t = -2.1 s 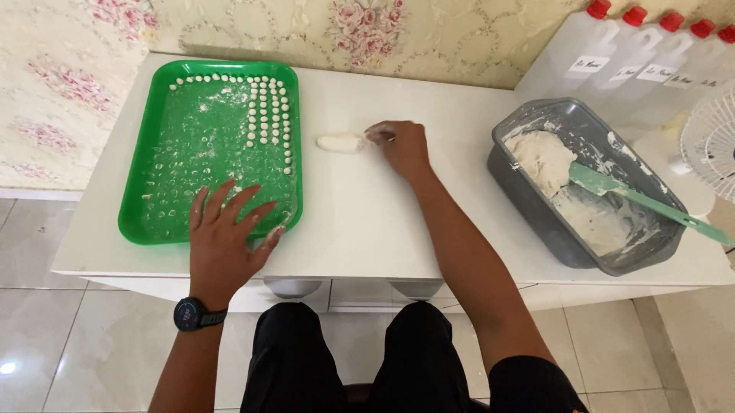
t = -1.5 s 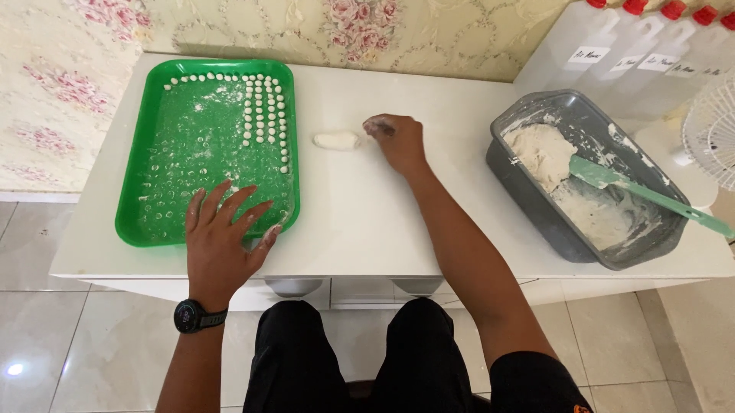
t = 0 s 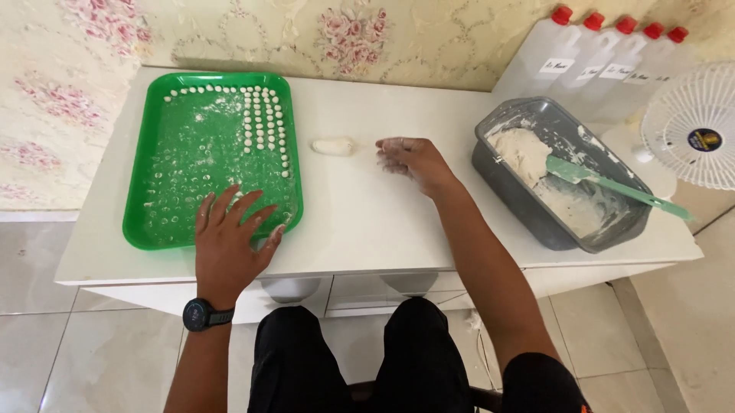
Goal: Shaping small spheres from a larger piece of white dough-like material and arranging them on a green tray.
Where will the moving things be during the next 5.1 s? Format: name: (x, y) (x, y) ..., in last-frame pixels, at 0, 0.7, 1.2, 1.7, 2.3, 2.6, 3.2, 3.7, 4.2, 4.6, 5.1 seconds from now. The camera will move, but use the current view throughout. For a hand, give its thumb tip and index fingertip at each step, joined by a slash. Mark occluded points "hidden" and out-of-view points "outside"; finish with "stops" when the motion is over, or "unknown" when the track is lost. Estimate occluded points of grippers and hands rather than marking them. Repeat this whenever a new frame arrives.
small white dough ball: (380, 151) (392, 206) (389, 210) stops
left hand: (282, 227)/(274, 211) (279, 226)/(271, 210) (279, 227)/(270, 211) (290, 235)/(286, 212) (314, 244)/(315, 214) (312, 242)/(312, 217) (310, 244)/(310, 224) (311, 245)/(311, 223) (314, 244)/(311, 220) (312, 245)/(310, 222) (218, 218)/(216, 201)
right hand: (383, 148)/(379, 144) (403, 203)/(401, 196) (421, 199)/(408, 193) (388, 223)/(375, 191) (363, 205)/(352, 171) (389, 205)/(378, 172) (360, 207)/(348, 174) (358, 224)/(341, 192) (374, 232)/(359, 200) (394, 177)/(383, 151) (395, 216)/(392, 207)

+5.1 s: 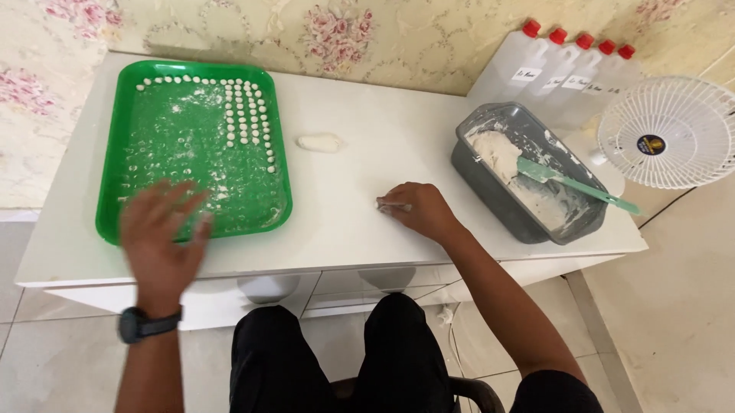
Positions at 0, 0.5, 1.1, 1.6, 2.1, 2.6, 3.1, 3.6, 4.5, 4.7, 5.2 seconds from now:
small white dough ball: (378, 204) (373, 204) (302, 172) (247, 148) (252, 150) stops
left hand: (206, 212)/(205, 194) (126, 194)/(125, 177) (124, 197)/(122, 180) (128, 198)/(127, 182) (129, 198)/(131, 183) (135, 198)/(136, 184) (269, 224)/(264, 205) (311, 224)/(307, 207) stops
right hand: (381, 212)/(379, 203) (380, 215)/(377, 198) (272, 154)/(269, 145) (258, 147)/(252, 141) (261, 149)/(255, 143) (330, 120)/(323, 112) (345, 151)/(342, 138) (345, 145)/(339, 140) (347, 135)/(344, 131) (349, 135)/(345, 132) (355, 128)/(349, 129)

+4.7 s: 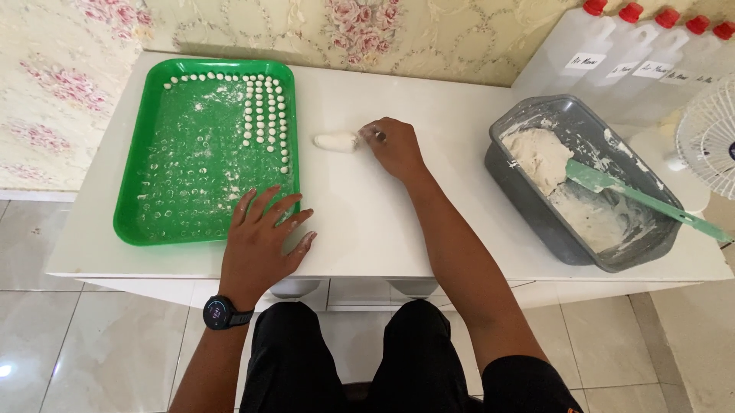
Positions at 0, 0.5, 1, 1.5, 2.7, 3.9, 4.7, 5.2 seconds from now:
small white dough ball: hidden (370, 128) (388, 158) (403, 215) (407, 217) hidden hidden hidden
right hand: (367, 134)/(364, 130) (375, 126)/(369, 127) (393, 157)/(389, 158) (404, 219)/(405, 205) (413, 235)/(410, 222) (388, 244)/(395, 208) (358, 235)/(348, 196) (367, 245)/(354, 206)

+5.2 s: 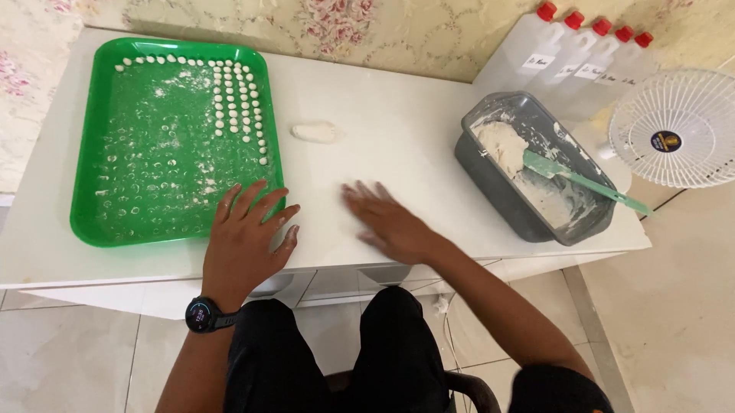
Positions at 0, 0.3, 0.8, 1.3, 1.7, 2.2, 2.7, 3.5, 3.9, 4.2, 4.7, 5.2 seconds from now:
small white dough ball: hidden hidden hidden hidden hidden (372, 199) (318, 176) (233, 140) stops
left hand: (293, 225)/(296, 210) (293, 225)/(295, 210) (293, 225)/(295, 211) (292, 225)/(294, 209) (294, 227)/(296, 211) (246, 215)/(247, 196) (107, 202)/(108, 181) (126, 201)/(118, 186) (130, 203)/(124, 187) (194, 217)/(177, 192) (301, 226)/(295, 203) (299, 227)/(293, 201)
right hand: (355, 235)/(341, 198) (347, 196)/(337, 160) (338, 205)/(327, 167) (333, 217)/(318, 183) (360, 179)/(346, 150) (379, 209)/(370, 194) (264, 152)/(254, 139) (238, 141)/(229, 130) (264, 111)/(251, 96) (355, 140)/(352, 122) (339, 133)/(335, 125) (340, 127)/(342, 121)

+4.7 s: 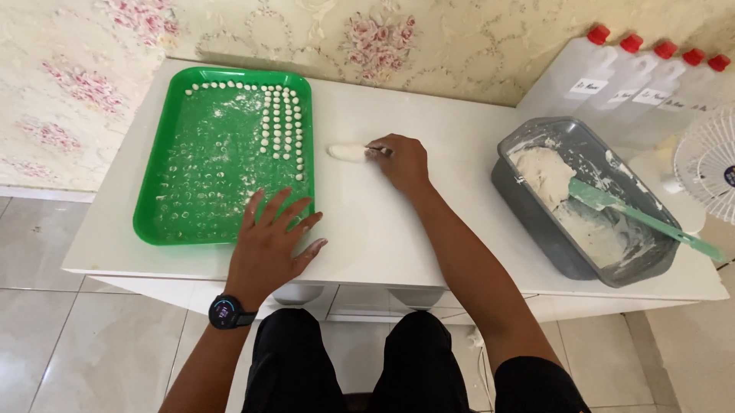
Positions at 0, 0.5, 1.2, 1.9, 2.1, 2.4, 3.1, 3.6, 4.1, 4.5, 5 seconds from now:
small white dough ball: hidden hidden (405, 161) (401, 214) stops
right hand: (372, 151)/(369, 144) (372, 146)/(375, 141) (404, 148)/(399, 156) (411, 169)/(409, 157) (382, 156)/(379, 145) (375, 151)/(374, 147) (423, 214)/(416, 207) (413, 232)/(408, 214) (390, 195)/(395, 167) (377, 201)/(380, 169) (358, 206)/(353, 169)

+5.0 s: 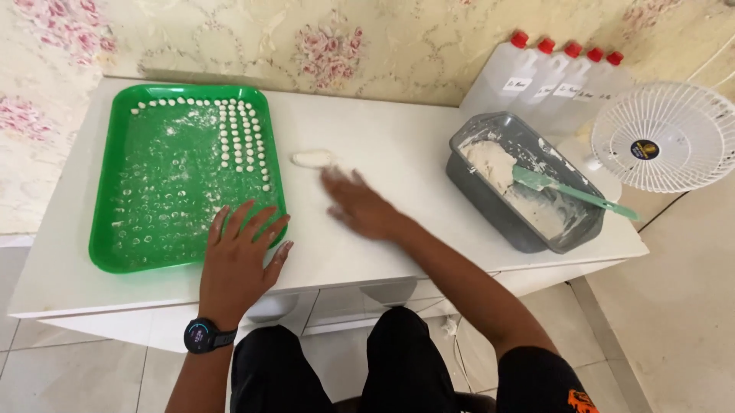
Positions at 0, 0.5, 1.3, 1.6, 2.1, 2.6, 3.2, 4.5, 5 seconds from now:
small white dough ball: (377, 209) (377, 209) (377, 209) (377, 209) (377, 209) (377, 209) (363, 229) (210, 171) (209, 172)
left hand: (291, 242)/(287, 220) (291, 241)/(288, 222) (292, 242)/(288, 220) (293, 242)/(291, 220) (294, 243)/(290, 221) (291, 243)/(289, 221) (161, 225)/(157, 207) (124, 223)/(122, 207) (132, 226)/(132, 209)
right hand: (328, 210)/(319, 176) (321, 235)/(304, 202) (335, 206)/(325, 174) (353, 232)/(339, 200) (353, 220)/(342, 187) (406, 184)/(389, 165) (373, 228)/(369, 221) (231, 172)/(225, 167) (286, 129)/(280, 120)

